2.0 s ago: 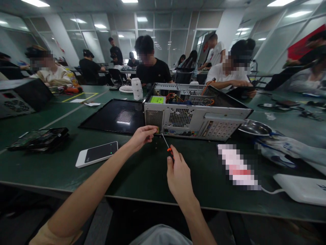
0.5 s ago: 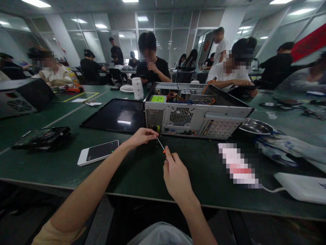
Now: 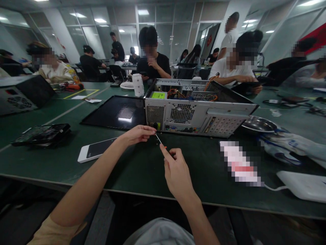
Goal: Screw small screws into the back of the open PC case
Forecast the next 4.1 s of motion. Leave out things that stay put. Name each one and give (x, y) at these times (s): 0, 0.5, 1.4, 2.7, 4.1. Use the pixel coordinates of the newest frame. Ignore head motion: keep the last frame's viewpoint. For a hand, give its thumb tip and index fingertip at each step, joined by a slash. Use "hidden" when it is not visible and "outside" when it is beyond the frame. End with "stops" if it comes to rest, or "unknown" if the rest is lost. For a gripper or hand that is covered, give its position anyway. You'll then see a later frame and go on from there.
left hand: (156, 134)/(155, 132) (160, 128)/(159, 129) (164, 138)/(162, 132) (159, 136)/(160, 138) (164, 146)/(165, 144)
right hand: (168, 159)/(160, 145) (162, 159)/(161, 148) (153, 161)/(153, 153) (158, 155)/(159, 150) (155, 156)/(162, 155)

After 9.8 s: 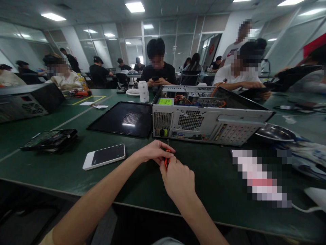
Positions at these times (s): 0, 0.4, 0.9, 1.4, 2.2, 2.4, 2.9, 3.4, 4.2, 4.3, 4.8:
left hand: (173, 157)/(175, 153) (175, 156)/(175, 153) (174, 155)/(173, 151) (175, 152)/(172, 148) (172, 151)/(173, 149) (171, 150)/(173, 149) (167, 153)/(168, 144) (170, 150)/(168, 146) (158, 146)/(164, 144) (161, 145)/(164, 143) (166, 147)/(173, 143)
right hand: (165, 163)/(170, 163) (165, 161)/(170, 164) (159, 161)/(168, 162) (164, 162)/(168, 160) (168, 163)/(167, 156) (159, 161)/(166, 157) (165, 166)/(165, 157) (162, 163)/(164, 154) (168, 162)/(171, 155) (168, 161)/(171, 155) (166, 164)/(166, 158)

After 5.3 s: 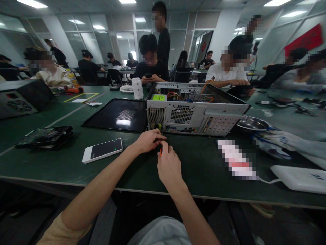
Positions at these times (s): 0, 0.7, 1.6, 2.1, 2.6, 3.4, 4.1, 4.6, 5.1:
left hand: (158, 141)/(166, 138) (155, 142)/(158, 138) (155, 139)/(156, 139) (157, 140)/(158, 139) (161, 145)/(167, 143) (159, 144)/(170, 141) (159, 147)/(167, 143) (157, 149)/(165, 144) (166, 143)/(164, 144)
right hand: (161, 154)/(160, 146) (163, 150)/(162, 145) (156, 151)/(161, 145) (159, 153)/(161, 145) (161, 156)/(159, 149) (160, 156)/(161, 146) (161, 153)/(160, 147) (157, 156)/(159, 152) (156, 158)/(161, 149)

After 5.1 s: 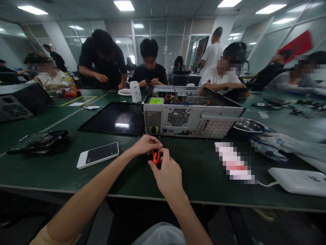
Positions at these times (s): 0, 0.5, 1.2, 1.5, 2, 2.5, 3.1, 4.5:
left hand: (163, 146)/(162, 147) (163, 147)/(161, 144) (163, 147)/(161, 143) (163, 146)/(162, 140) (161, 147)/(162, 141) (161, 149)/(162, 141) (164, 146)/(161, 142) (154, 136)/(154, 136)

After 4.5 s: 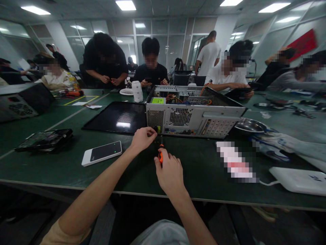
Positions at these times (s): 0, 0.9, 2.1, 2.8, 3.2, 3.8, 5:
orange and black screwdriver: (161, 150) (163, 148) (163, 149) (161, 142) (159, 141) (155, 144) (145, 131)
small metal screw: hidden hidden (154, 137) (152, 126) (151, 124) (149, 125) hidden
left hand: (156, 135)/(156, 135) (155, 142)/(156, 140) (151, 138)/(154, 137) (150, 126)/(151, 123) (150, 124)/(150, 122) (148, 122)/(148, 122) (147, 118)/(150, 112)
right hand: (158, 158)/(158, 152) (161, 155)/(162, 149) (166, 154)/(167, 147) (167, 151)/(164, 144) (164, 152)/(160, 144) (158, 155)/(155, 145) (139, 131)/(139, 129)

